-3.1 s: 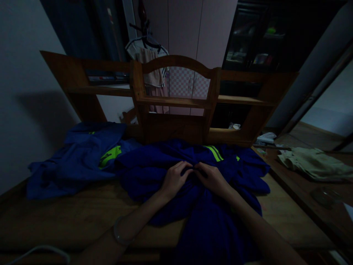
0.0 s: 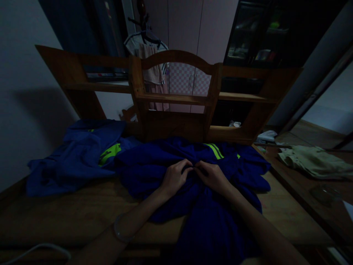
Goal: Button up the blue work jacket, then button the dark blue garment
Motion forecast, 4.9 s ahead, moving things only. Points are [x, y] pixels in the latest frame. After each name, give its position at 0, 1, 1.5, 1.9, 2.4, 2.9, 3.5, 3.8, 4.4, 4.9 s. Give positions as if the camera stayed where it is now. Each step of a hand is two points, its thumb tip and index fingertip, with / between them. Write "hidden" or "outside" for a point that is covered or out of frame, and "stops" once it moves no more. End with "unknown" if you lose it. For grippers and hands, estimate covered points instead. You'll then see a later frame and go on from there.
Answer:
dark blue jacket with neon stripes: [197, 190] [199, 189] [196, 188] [198, 183] [195, 184] stops
left hand: [191, 168]/[193, 167] [175, 160]/[174, 160] [187, 162]/[184, 158] [189, 158]/[190, 156] [187, 157]/[187, 157] [190, 162]/[188, 157] [189, 163]/[187, 160] [189, 163]/[188, 161] [191, 163]/[188, 160] [191, 163]/[189, 157]
right hand: [197, 169]/[195, 170] [215, 157]/[214, 156] [191, 160]/[192, 158] [195, 158]/[195, 156] [192, 163]/[193, 160] [193, 162]/[192, 159] [192, 165]/[192, 160] [193, 165]/[192, 161] [195, 161]/[194, 159] [195, 160]/[193, 158]

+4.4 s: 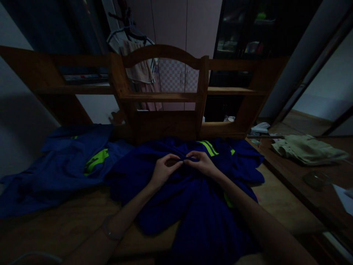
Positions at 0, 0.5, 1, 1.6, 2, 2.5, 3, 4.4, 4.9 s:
right hand: [186, 161]/[186, 158] [186, 160]/[185, 158] [186, 161]/[183, 159] [184, 161]/[182, 153] [185, 159]/[183, 154] [185, 160]/[183, 154] [186, 159]/[183, 151] [185, 160]/[184, 155] [185, 160]/[182, 155]

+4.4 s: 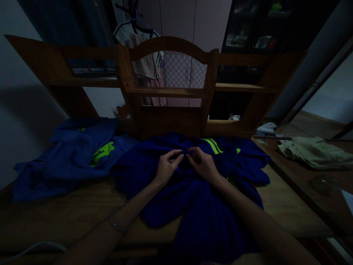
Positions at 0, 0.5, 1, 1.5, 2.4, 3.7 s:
left hand: [183, 156]/[183, 152] [184, 156]/[183, 153] [184, 155]/[184, 154] [189, 162]/[189, 166] [185, 159]/[185, 160] [187, 162]/[186, 161]
right hand: [190, 156]/[188, 151] [190, 157]/[186, 151] [188, 158]/[185, 151] [191, 157]/[188, 155] [190, 158]/[189, 159] [190, 160]/[188, 161]

